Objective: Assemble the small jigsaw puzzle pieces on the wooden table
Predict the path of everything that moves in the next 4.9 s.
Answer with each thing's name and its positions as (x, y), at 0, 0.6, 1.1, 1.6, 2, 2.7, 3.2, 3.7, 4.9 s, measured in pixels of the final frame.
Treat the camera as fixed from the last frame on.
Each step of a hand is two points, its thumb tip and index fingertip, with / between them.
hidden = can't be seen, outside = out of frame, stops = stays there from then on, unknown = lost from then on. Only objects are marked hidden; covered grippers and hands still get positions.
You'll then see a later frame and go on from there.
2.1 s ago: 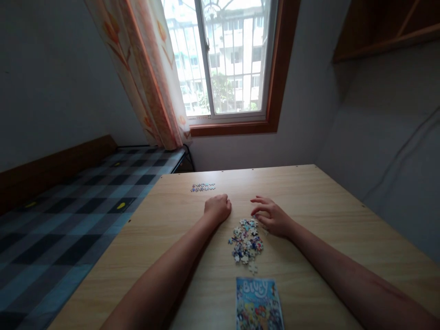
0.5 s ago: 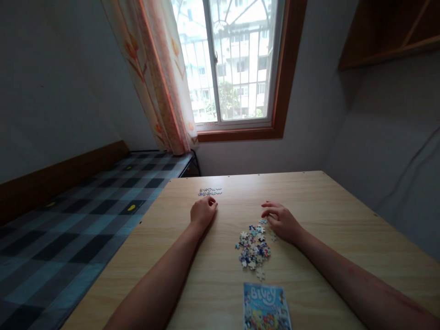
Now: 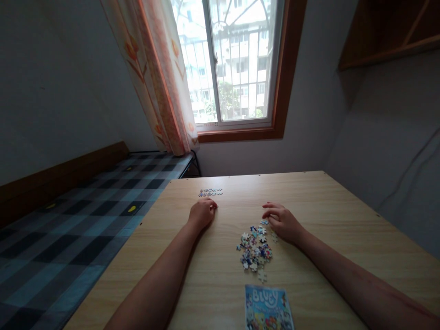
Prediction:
small blue and white jigsaw piece: hidden hidden hidden hidden hidden hidden (253, 228) (247, 224) (213, 203)
left hand: (212, 207)/(217, 208) (219, 208)/(221, 203) (222, 206)/(221, 199) (223, 205)/(220, 199) (223, 205)/(220, 199) (224, 204)/(222, 197) (246, 227)/(255, 228) (243, 225)/(245, 226) (214, 204)/(214, 204)

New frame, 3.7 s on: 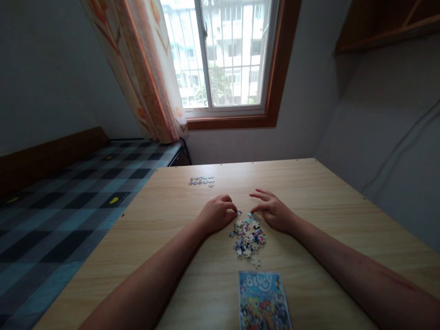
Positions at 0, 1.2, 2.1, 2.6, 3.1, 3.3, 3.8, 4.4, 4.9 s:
small blue and white jigsaw piece: (239, 212) (203, 192) hidden hidden hidden hidden hidden (205, 187) (205, 187)
left hand: (235, 213)/(237, 214) (204, 193)/(204, 193) (206, 191)/(206, 193) (206, 190)/(206, 192) (211, 191)/(211, 188) (211, 191)/(211, 189) (211, 191)/(211, 188) (230, 208)/(223, 211) (234, 219)/(222, 219)
right hand: (263, 209)/(251, 214) (266, 202)/(254, 200) (264, 204)/(254, 206) (266, 204)/(256, 206) (265, 204)/(255, 206) (265, 204)/(255, 207) (267, 205)/(256, 208) (257, 220)/(252, 217) (258, 222)/(250, 221)

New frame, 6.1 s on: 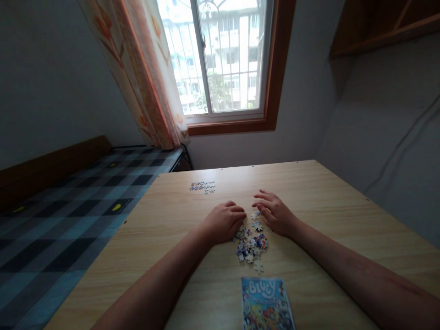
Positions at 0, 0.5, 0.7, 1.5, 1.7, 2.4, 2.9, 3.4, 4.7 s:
small turquoise jigsaw piece: (224, 208) (211, 203) (207, 201) (200, 198) (199, 197) (201, 194) hidden hidden (202, 192)
left hand: (244, 220)/(249, 222) (213, 203)/(208, 206) (204, 196)/(201, 200) (198, 198)/(200, 199) (198, 196)/(199, 198) (201, 195)/(201, 198) (202, 195)/(202, 198) (202, 195)/(202, 197) (238, 229)/(243, 225)
right hand: (259, 206)/(253, 208) (259, 209)/(255, 212) (258, 209)/(255, 212) (259, 209)/(255, 213) (259, 210)/(256, 213) (259, 210)/(256, 214) (259, 210)/(256, 214) (259, 209)/(256, 213) (259, 231)/(257, 226)

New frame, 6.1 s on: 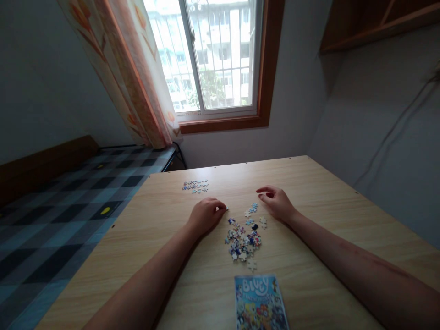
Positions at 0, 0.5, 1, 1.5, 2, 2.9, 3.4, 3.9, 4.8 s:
small dark navy jigsaw piece: (254, 226) (254, 226) (249, 224) (249, 224) (242, 220) hidden hidden (187, 194) (188, 194)
small light blue jigsaw piece: (226, 210) (228, 211) hidden hidden hidden (225, 222) stops
left hand: (223, 209)/(225, 212) (227, 213)/(230, 207) (231, 222)/(232, 223) (235, 222)/(242, 219) (235, 223)/(235, 227) (193, 206)/(195, 208) (184, 197)/(184, 198) (186, 196)/(188, 195) (162, 191)/(165, 189)
right hand: (259, 196)/(256, 193) (260, 220)/(244, 210) (252, 218)/(241, 209) (260, 217)/(250, 221) (257, 219)/(246, 224) (261, 205)/(250, 207) stops

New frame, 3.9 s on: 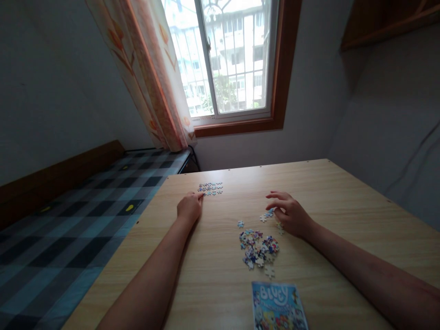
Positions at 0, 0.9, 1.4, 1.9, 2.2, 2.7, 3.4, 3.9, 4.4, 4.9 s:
small dark patterned jigsaw piece: hidden hidden hidden hidden hidden hidden hidden hidden (261, 251) (262, 211)
left hand: (202, 196)/(203, 196) (181, 191)/(183, 189) (226, 204)/(214, 215) (242, 231)/(227, 231) (239, 228)/(225, 227) (239, 228)/(224, 226) (242, 228)/(225, 226) (242, 228)/(225, 226) (244, 223)/(225, 227) (240, 217)/(229, 222)
right hand: (278, 210)/(267, 211) (278, 207)/(268, 209) (266, 218)/(264, 218) (272, 222)/(259, 227) (274, 214)/(264, 219) (276, 213)/(269, 219) (278, 259)/(270, 265) (269, 260)/(264, 261) (265, 253)/(263, 259) (264, 210)/(263, 212)

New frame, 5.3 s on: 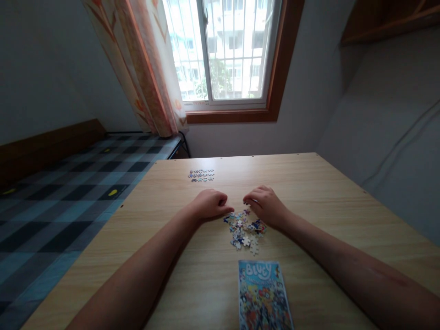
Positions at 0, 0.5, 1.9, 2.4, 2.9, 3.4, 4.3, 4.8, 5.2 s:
small whitish jigsaw piece: hidden hidden hidden (235, 238) (249, 197) (236, 206) (217, 194) (195, 189) (179, 186)
left hand: (232, 210)/(219, 210) (234, 209)/(234, 209) (232, 204)/(234, 205) (231, 206)/(232, 205) (232, 213)/(233, 212) (233, 205)/(235, 207) (218, 196)/(216, 196) (174, 190)/(178, 190) (175, 185)/(178, 184)
right hand: (248, 200)/(245, 202) (268, 186)/(261, 180) (240, 244)/(234, 242) (238, 236)/(236, 240) (251, 197)/(251, 199) (259, 190)/(252, 189) (260, 193)/(252, 193) (260, 194)/(253, 196) (261, 194)/(253, 197)

